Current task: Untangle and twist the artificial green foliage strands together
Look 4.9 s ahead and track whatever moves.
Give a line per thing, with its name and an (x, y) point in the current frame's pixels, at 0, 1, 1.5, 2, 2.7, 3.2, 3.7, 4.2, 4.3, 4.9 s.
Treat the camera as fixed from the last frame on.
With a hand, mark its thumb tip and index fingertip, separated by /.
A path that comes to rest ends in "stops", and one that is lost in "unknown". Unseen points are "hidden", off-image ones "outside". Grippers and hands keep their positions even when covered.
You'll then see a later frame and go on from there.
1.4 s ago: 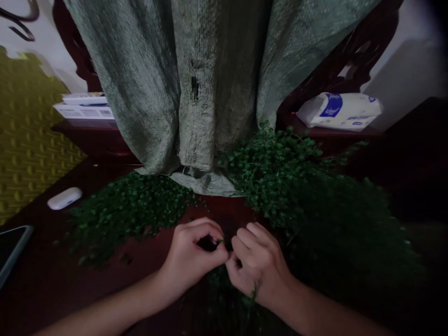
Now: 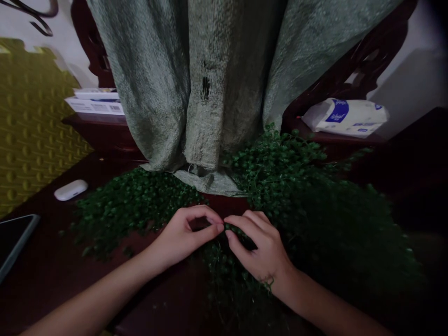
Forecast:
artificial green foliage sprig: (231, 269) (228, 271) (229, 277) (227, 285) (228, 292) (226, 295) (231, 278) (231, 273) (231, 273) (234, 279)
left hand: (227, 229)/(225, 230) (224, 226)/(228, 224) (230, 239)/(226, 235) (227, 241)/(225, 246) (232, 245)/(237, 247) (233, 246)/(236, 243) (233, 230)/(228, 237) (232, 224)/(228, 229) (232, 224)/(228, 229) (232, 242)/(228, 237)
right hand: (232, 230)/(223, 226) (230, 233)/(225, 231) (231, 235)/(227, 237) (233, 241)/(233, 249) (240, 251)/(242, 266) (233, 253)/(236, 275) (235, 237)/(233, 238) (231, 229)/(228, 228) (232, 229)/(229, 229) (234, 230)/(229, 237)

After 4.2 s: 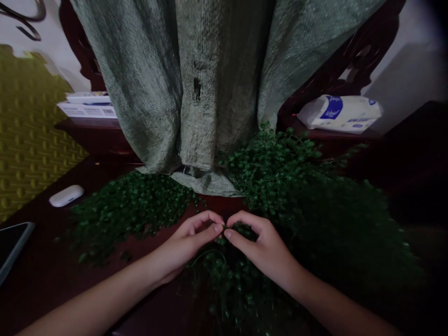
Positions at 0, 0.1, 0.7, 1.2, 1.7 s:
artificial green foliage sprig: (227, 275) (228, 275) (231, 281) (232, 293) (235, 299)
left hand: (228, 225)/(224, 230) (228, 225)/(225, 231) (228, 243)/(225, 239) (224, 245)/(221, 251) (226, 245)/(222, 254)
right hand: (228, 230)/(225, 230) (229, 230)/(225, 231) (230, 231)/(225, 239) (229, 246)/(230, 252) (233, 247)/(238, 260)

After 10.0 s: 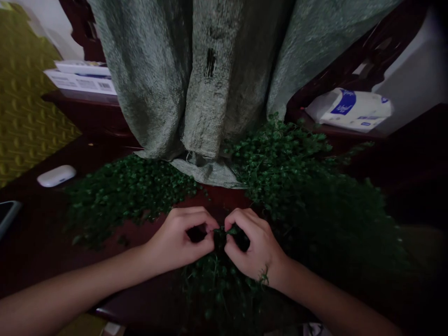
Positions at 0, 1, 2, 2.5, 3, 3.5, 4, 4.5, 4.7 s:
artificial green foliage sprig: (221, 278) (215, 283) (218, 274) (220, 271) (221, 281) (218, 281) (215, 288) (215, 294) (214, 299)
left hand: (211, 232)/(220, 234) (221, 231)/(219, 237) (211, 209)/(211, 210) (202, 200)/(206, 199) (225, 237)/(227, 237) (217, 226)/(216, 240) (215, 235)/(215, 243) (216, 243)/(214, 251) (215, 248)/(207, 258)
right hand: (232, 237)/(228, 234) (225, 234)/(226, 244) (229, 226)/(224, 227) (225, 227)/(223, 217) (224, 233)/(228, 242) (223, 231)/(220, 235) (224, 237)/(223, 245) (226, 247)/(229, 255) (225, 255)/(228, 261)

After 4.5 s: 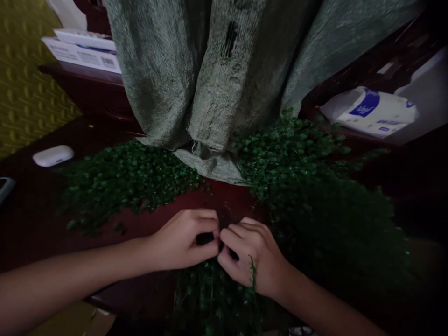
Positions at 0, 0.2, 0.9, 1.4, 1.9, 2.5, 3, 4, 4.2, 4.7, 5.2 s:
artificial green foliage sprig: (212, 292) (211, 297) (214, 277) (219, 270) (218, 273) (218, 270) (216, 275) stops
left hand: (216, 239)/(214, 248) (215, 244)/(207, 254) (217, 214)/(227, 217) (203, 191)/(209, 183) (220, 219)/(223, 209) (217, 218)/(220, 210) (212, 220)/(219, 217) (220, 220)/(223, 229) (218, 226)/(224, 227) (225, 229)/(228, 227) (225, 221)/(225, 231)
right hand: (226, 245)/(229, 253) (224, 252)/(227, 259) (231, 228)/(225, 225) (237, 219)/(229, 213) (236, 232)/(229, 205) (240, 226)/(232, 205) (235, 225)/(231, 215) (232, 222)/(227, 217) (232, 223)/(227, 217) (232, 223)/(228, 224) (230, 225)/(226, 227)

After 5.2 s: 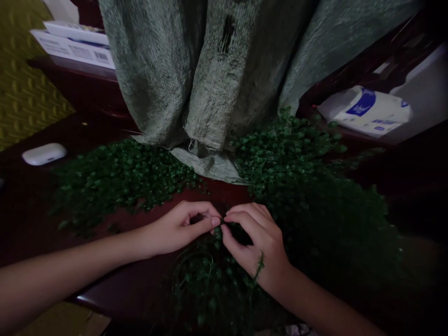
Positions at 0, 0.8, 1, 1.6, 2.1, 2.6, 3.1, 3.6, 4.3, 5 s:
artificial green foliage sprig: (212, 278) (210, 278) (208, 288) (206, 292) (218, 277) (218, 273) (216, 274) (215, 269) (216, 273) (215, 283)
left hand: (222, 221)/(222, 231) (222, 232)/(218, 237) (216, 239)/(214, 245) (217, 244)/(215, 246) (213, 206)/(206, 210) (204, 199)/(205, 199) (203, 198)/(207, 195) (217, 219)/(219, 223) (219, 229)/(217, 234) (221, 232)/(214, 238)
right hand: (227, 225)/(223, 227) (223, 236)/(228, 251) (220, 245)/(224, 256) (218, 252)/(216, 254) (234, 225)/(235, 237) (231, 225)/(234, 239) (231, 223)/(232, 232) (230, 221)/(224, 224) (225, 231)/(216, 233) (226, 237)/(223, 247)

